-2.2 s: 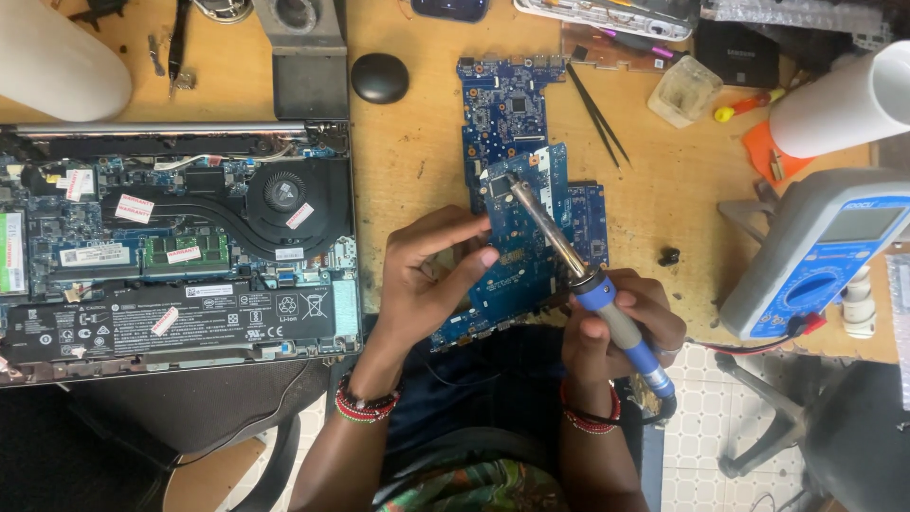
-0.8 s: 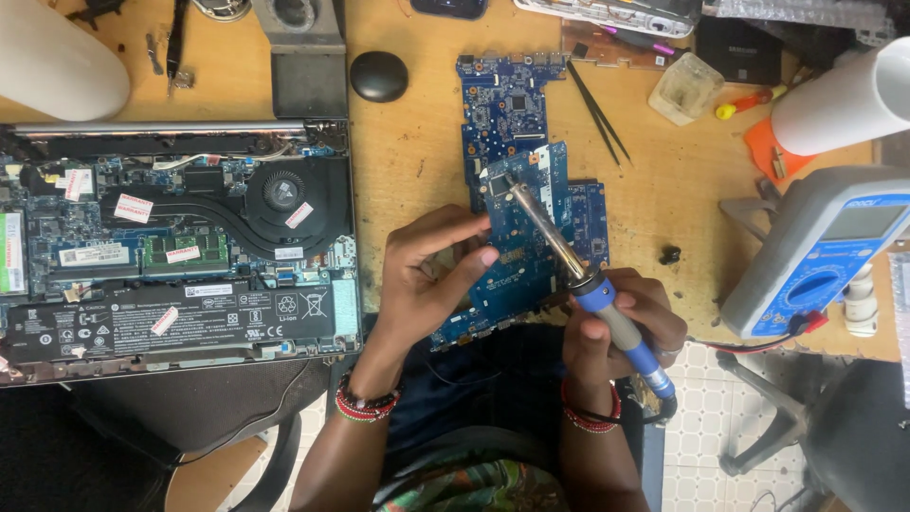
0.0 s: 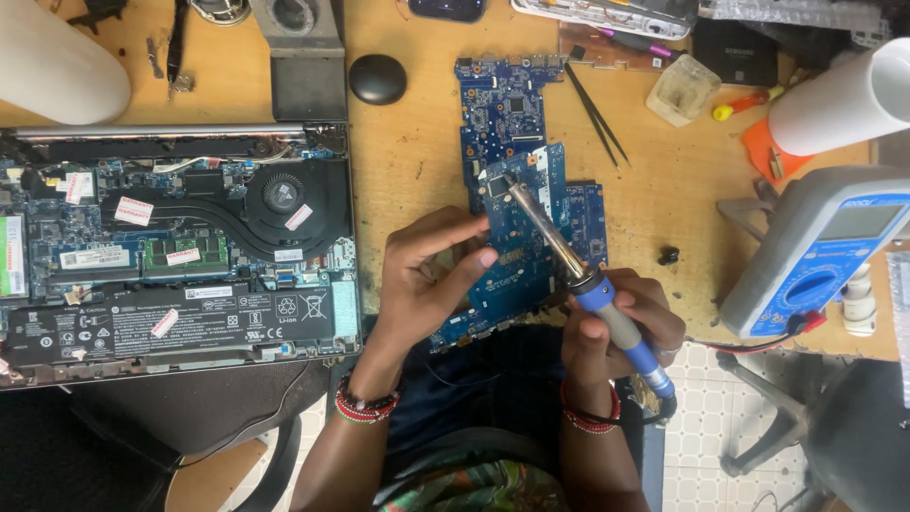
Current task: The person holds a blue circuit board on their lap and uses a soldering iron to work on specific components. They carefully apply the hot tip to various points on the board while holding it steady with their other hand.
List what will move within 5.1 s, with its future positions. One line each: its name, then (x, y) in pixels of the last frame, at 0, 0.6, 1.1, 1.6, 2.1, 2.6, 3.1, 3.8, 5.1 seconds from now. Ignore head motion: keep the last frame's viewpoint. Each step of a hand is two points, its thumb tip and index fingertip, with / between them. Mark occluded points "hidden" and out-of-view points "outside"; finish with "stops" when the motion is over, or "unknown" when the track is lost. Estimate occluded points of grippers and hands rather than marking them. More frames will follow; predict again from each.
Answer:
blue and grey soldering iron: (594, 293) (593, 292) (596, 292) (597, 297) (592, 294) (590, 292) (590, 296) (588, 295) (629, 302)
teal-blue circuit board with white strip: (515, 249) (514, 250) (516, 250) (515, 249) (517, 250) (516, 250) (516, 249) (515, 248) (458, 181)
left hand: (494, 252)/(497, 217) (494, 253)/(494, 219) (497, 254)/(497, 219) (494, 252)/(496, 218) (494, 255)/(497, 220) (494, 253)/(496, 218) (496, 254)/(499, 219) (494, 254)/(497, 220) (449, 224)/(422, 192)
right hand: (589, 322)/(623, 306) (588, 321)/(623, 303) (590, 322)/(623, 302) (593, 324)/(625, 307) (588, 323)/(621, 303) (585, 323)/(619, 303) (584, 326)/(618, 306) (584, 323)/(618, 306) (629, 340)/(664, 320)

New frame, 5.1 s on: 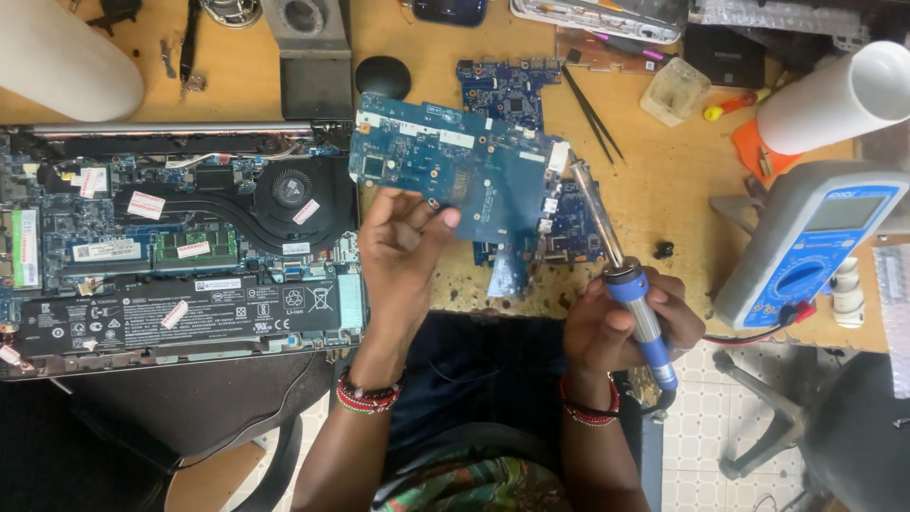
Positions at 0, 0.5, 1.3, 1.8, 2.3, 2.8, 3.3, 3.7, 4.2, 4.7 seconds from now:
blue and grey soldering iron: (626, 284) (620, 283) (563, 291) (562, 297) (571, 294) (565, 290) stops
teal-blue circuit board with white strip: (462, 174) (494, 184) (518, 200) (517, 201) (523, 196) stops
left hand: (453, 215)/(428, 184) (477, 228)/(464, 202) (516, 251)/(491, 254) (523, 251)/(504, 259) (523, 250)/(508, 261) (516, 251)/(502, 258) (519, 252)/(505, 256) (518, 248)/(507, 258) (524, 248)/(508, 258) (525, 248)/(515, 256)
right hand: (627, 319)/(660, 302) (619, 317)/(653, 298) (566, 326)/(595, 303) (578, 324)/(595, 302) (590, 317)/(608, 297) (577, 313)/(599, 296) (578, 314)/(594, 294) stops

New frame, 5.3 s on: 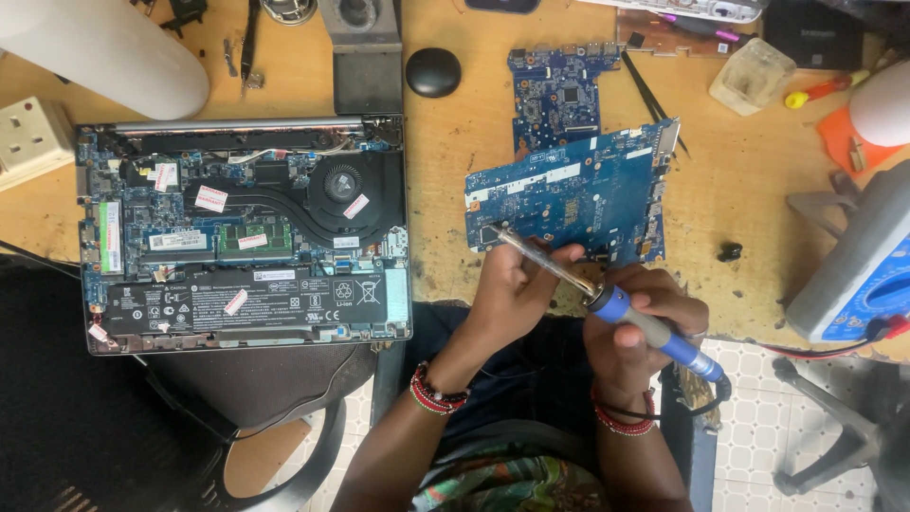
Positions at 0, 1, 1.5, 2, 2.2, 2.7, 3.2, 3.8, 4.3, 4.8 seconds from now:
blue and grey soldering iron: (610, 303) (674, 275) (656, 314) (638, 310) (638, 308) (635, 308) stops
left hand: (573, 256)/(562, 264) (575, 269)/(564, 274) (573, 275)/(573, 274) (586, 275)/(570, 282) (585, 272)/(569, 285) (587, 266)/(571, 279) (582, 264)/(567, 277) (576, 268)/(561, 268) stops
right hand: (627, 333)/(648, 308) (684, 319)/(714, 283) (685, 359)/(695, 309) (674, 348)/(682, 310) (670, 347)/(677, 308) (659, 348)/(666, 307) (657, 350)/(666, 306) (664, 347)/(669, 308) (654, 347)/(661, 307) (666, 345)/(670, 307)

